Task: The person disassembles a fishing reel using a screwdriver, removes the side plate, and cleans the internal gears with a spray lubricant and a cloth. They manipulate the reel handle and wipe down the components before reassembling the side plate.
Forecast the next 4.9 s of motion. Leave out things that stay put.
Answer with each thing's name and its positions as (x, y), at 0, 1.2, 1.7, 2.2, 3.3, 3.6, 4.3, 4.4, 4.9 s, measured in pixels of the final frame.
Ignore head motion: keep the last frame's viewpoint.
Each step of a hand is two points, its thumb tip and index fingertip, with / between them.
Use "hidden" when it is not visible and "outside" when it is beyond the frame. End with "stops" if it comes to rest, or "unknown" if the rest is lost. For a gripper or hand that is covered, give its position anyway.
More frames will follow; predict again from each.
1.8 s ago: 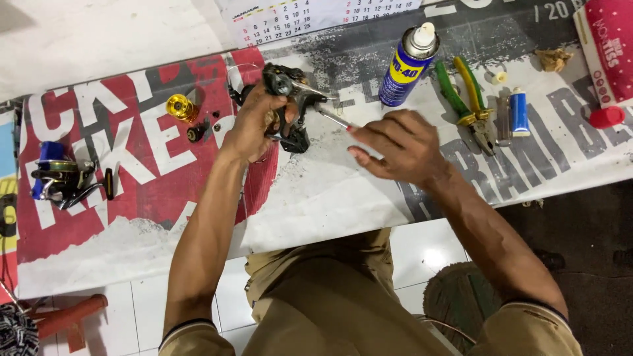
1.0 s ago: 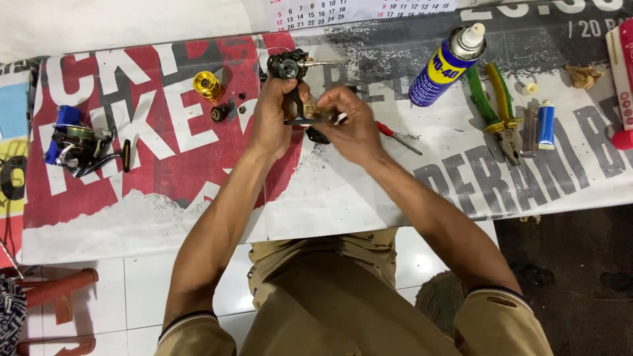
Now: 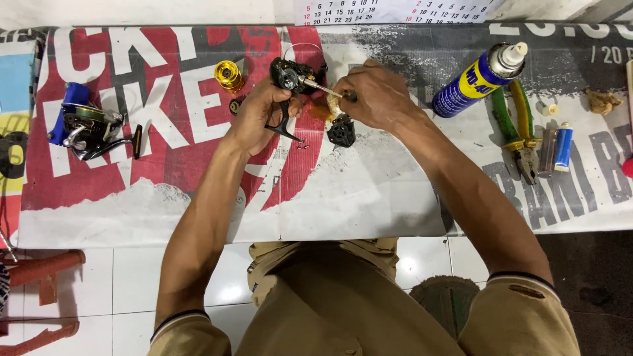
black fishing reel body: (288, 82) (285, 86) (288, 87) (287, 85) (279, 87) (279, 85) (281, 88) (279, 88) (273, 86)
stained crumpled tissue: (331, 105) (305, 121) (311, 114) (314, 113) (308, 117) (308, 123) (329, 117) (321, 121) (292, 125)
left hand: (287, 89)/(299, 92) (289, 101)/(298, 92) (290, 102)/(303, 86) (287, 101)/(300, 89) (280, 103)/(290, 88) (281, 102)/(290, 96) (283, 105)/(297, 85) (281, 104)/(293, 90) (276, 101)/(289, 93)
right hand: (341, 100)/(337, 91) (307, 126)/(308, 115) (312, 121)/(307, 114) (313, 114)/(325, 110) (309, 116)/(316, 112) (312, 128)/(314, 121) (331, 114)/(339, 116) (327, 120)/(329, 121) (291, 130)/(300, 127)

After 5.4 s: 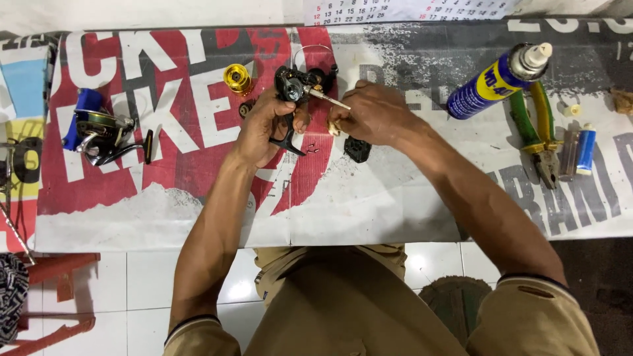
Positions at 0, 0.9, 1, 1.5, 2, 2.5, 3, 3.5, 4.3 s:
stained crumpled tissue: (334, 127) (374, 127) (375, 117) (356, 108) stops
curved black reel cover piece: (389, 90) (389, 90) (389, 90) (389, 90) (389, 90) (389, 90) (389, 90) (393, 83) (329, 106)
WD-40 spray can: (497, 81) (497, 81) (497, 81) (497, 81) (498, 79) (518, 68) stops
left hand: (293, 107)/(307, 92) (292, 107)/(306, 99) (293, 107)/(306, 98) (295, 107)/(301, 103) (303, 107)/(303, 116) (299, 102)/(304, 111) (293, 106)/(301, 108) (296, 107)/(306, 104) (280, 100)/(288, 101)
right hand: (344, 127)/(345, 124) (384, 125)/(378, 125) (383, 114)/(380, 118) (376, 115)/(362, 109) (463, 89)/(555, 57) (419, 131)/(447, 110) (467, 146)/(458, 136) (396, 99)/(396, 94) (334, 133)/(329, 124)

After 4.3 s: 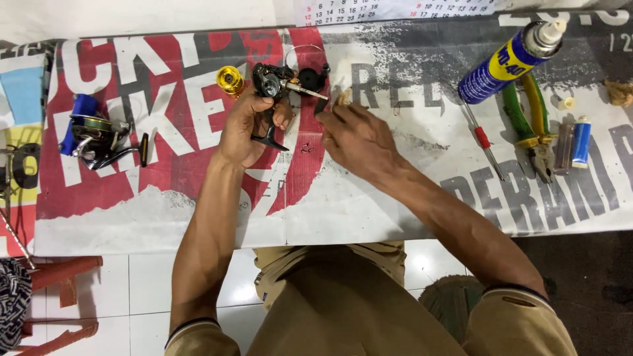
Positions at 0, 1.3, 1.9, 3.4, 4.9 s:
black fishing reel body: (269, 87) (273, 92) (274, 93) (273, 90) (309, 90)
stained crumpled tissue: (343, 98) (390, 101) (395, 121) (364, 117) hidden
curved black reel cover piece: (320, 105) (279, 163) stops
left hand: (271, 99)/(279, 101) (275, 104)/(285, 93) (275, 106)/(283, 103) (274, 100)/(284, 99) (307, 103)/(313, 104)
right hand: (327, 132)/(321, 122) (397, 96)/(384, 91) (402, 122)/(384, 114) (380, 121)/(365, 123) unknown

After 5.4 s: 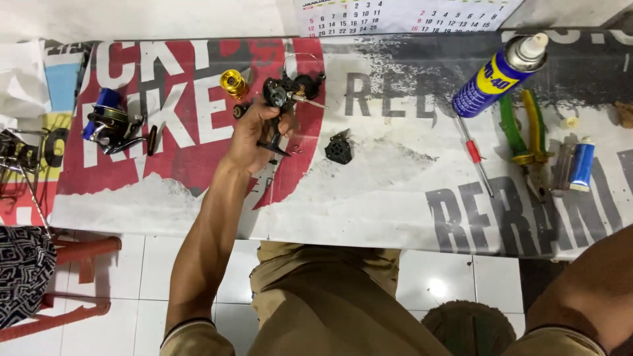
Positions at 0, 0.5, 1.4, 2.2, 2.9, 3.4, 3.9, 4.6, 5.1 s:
black fishing reel body: (277, 98) (241, 85) (238, 88) (237, 91) (239, 91) (235, 88) (237, 90) (259, 95) (250, 90)
black reel side plate: (338, 148) (338, 148) (338, 148) (338, 148) (338, 148) (338, 148) (338, 148) (336, 143) (289, 124)
white tissue sheet: hidden (389, 73) (326, 88) (315, 99) (320, 98) (312, 102) (382, 91) (353, 113) (311, 110)
left hand: (276, 108)/(286, 100) (241, 92)/(243, 96) (238, 100)/(245, 97) (238, 102)/(244, 98) (240, 102)/(245, 100) (234, 100)/(239, 100) (237, 103)/(242, 101) (257, 108)/(264, 103) (282, 114)/(269, 104)

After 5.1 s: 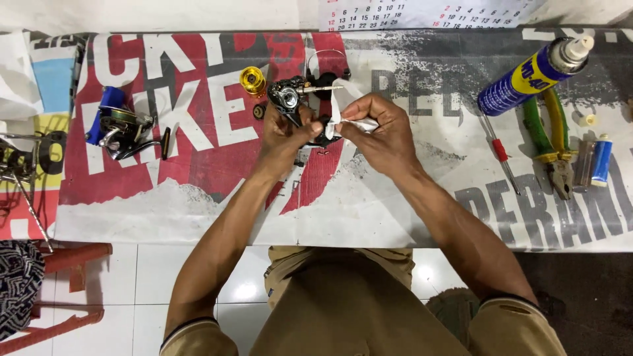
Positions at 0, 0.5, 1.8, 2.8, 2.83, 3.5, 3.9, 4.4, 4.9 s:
black fishing reel body: (287, 99) (285, 97) (278, 97) (277, 96) (277, 95) (280, 98) (271, 93) (270, 93) (274, 96)
black reel side plate: (324, 133) (319, 122) (320, 121) (318, 120) (319, 120) (317, 118) (317, 115) stops
white tissue sheet: (348, 119) (347, 112) (354, 118) (357, 112) (359, 113) (338, 139) (352, 119) (355, 156) (342, 112)
left hand: (321, 124)/(305, 113) (326, 124)/(302, 116) (319, 121)/(298, 120) (319, 119)/(296, 116) (319, 119)/(296, 116) (320, 119)/(301, 123) (315, 116)/(295, 119) (314, 114)/(293, 117) (321, 114)/(302, 121)
right hand: (340, 126)/(345, 113) (341, 115)/(343, 101) (368, 106)/(366, 96) (375, 97)/(377, 87) (375, 99)/(375, 91) (338, 119)/(341, 113) (377, 117)/(373, 101) (373, 165)/(355, 149) (335, 119)/(339, 116)

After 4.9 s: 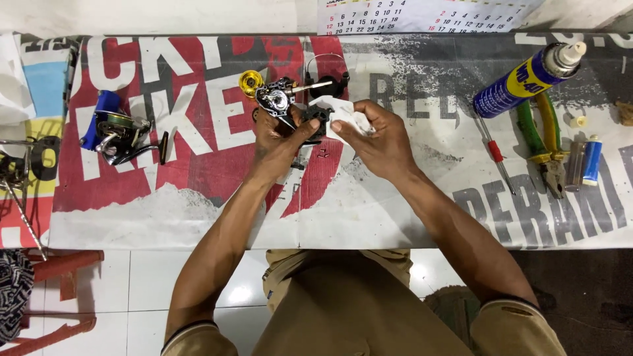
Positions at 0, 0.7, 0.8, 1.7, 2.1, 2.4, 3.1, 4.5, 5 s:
black fishing reel body: (276, 100) (270, 99) (271, 95) (272, 98) (277, 99) (275, 99) (277, 104) (281, 116) (282, 118)
black reel side plate: (315, 119) (313, 114) (315, 111) (315, 115) (317, 117) (347, 123) (360, 114) stops
white tissue sheet: (344, 116) (346, 139) (343, 156) (358, 136) (355, 119) (376, 113) (380, 115) (308, 113) (295, 114)
left hand: (323, 118)/(304, 125) (316, 113)/(294, 118) (315, 114)/(294, 119) (314, 119)/(293, 124) (321, 119)/(301, 122) (300, 113)/(289, 107) (242, 102)/(297, 115) (252, 114)/(292, 99) (247, 123)/(285, 114)
right hand: (337, 123)/(341, 119) (365, 152)/(345, 137) (365, 171)/(342, 159) (338, 137)/(339, 136) (334, 114)/(335, 124) (362, 105)/(359, 107) (388, 101)/(375, 94) (315, 124)/(306, 117) (303, 123)/(292, 118)

